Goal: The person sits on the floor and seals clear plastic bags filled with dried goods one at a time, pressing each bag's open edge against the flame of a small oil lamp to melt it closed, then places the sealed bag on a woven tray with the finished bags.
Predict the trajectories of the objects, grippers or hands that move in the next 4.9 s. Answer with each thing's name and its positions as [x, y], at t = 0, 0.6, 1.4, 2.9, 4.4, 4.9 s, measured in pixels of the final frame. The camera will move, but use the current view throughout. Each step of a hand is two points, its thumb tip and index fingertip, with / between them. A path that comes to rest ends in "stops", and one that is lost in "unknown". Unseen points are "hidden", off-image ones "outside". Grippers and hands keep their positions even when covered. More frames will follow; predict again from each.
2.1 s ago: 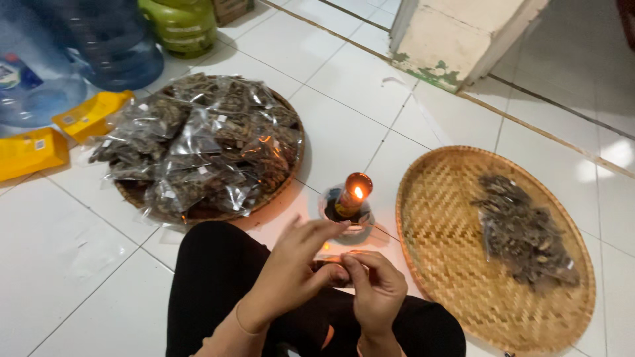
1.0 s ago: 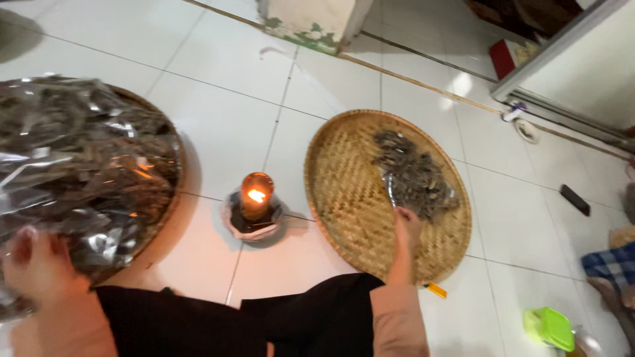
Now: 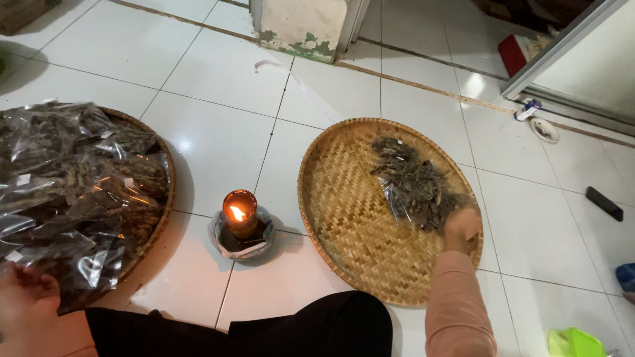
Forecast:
clear plastic bag of dried goods: [444, 212] [363, 244] [281, 323] [273, 341] [247, 289] [273, 300]
left hand: outside/[10, 257] [328, 296]/[315, 218] [307, 299]/[281, 245] [274, 263]/[275, 257] [234, 234]/[251, 228] [279, 258]/[278, 231]
right hand: [459, 201]/[461, 213] [407, 220]/[407, 212] [325, 253]/[317, 243] [326, 255]/[317, 244] [310, 234]/[322, 205] [310, 243]/[318, 225]

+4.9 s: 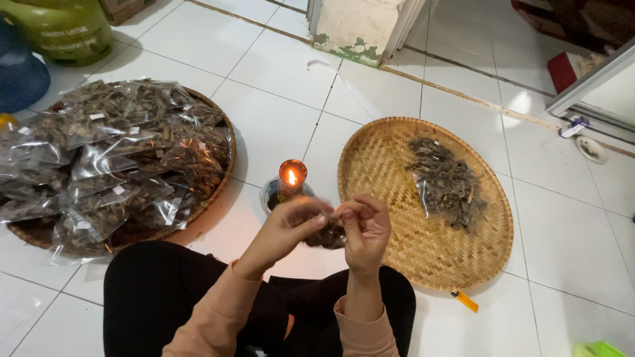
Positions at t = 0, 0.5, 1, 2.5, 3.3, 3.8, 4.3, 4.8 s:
left hand: [322, 221]/[322, 199] [323, 216]/[333, 216] [315, 211]/[319, 210] [305, 223]/[304, 208] [300, 217]/[305, 201] [316, 228]/[318, 208] [314, 235]/[317, 229] [293, 238]/[294, 232]
right hand: [349, 212]/[358, 198] [343, 210]/[352, 195] [356, 206]/[362, 197] [356, 225]/[360, 213] [346, 212]/[347, 201] [333, 218]/[325, 208] [342, 232]/[336, 224] [356, 233]/[349, 224]

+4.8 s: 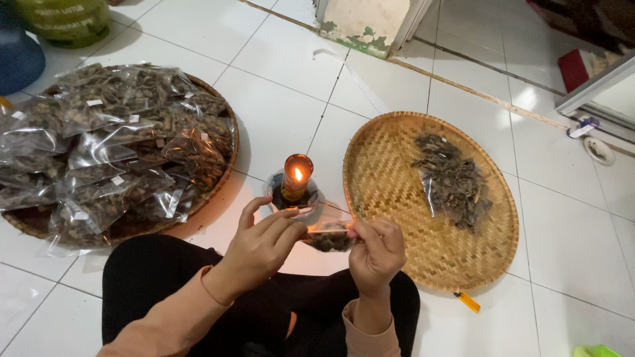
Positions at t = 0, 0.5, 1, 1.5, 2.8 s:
clear plastic bag of dried goods: [327, 237] [326, 238] [324, 234] [313, 223] [291, 228]
left hand: [298, 235]/[299, 230] [321, 233]/[324, 215] [319, 228]/[315, 222] [310, 222]/[306, 217] [281, 200]/[279, 200]
right hand: [362, 232]/[355, 223] [351, 228]/[342, 219] [335, 224]/[336, 221] [325, 218]/[327, 205] [302, 197]/[299, 196]

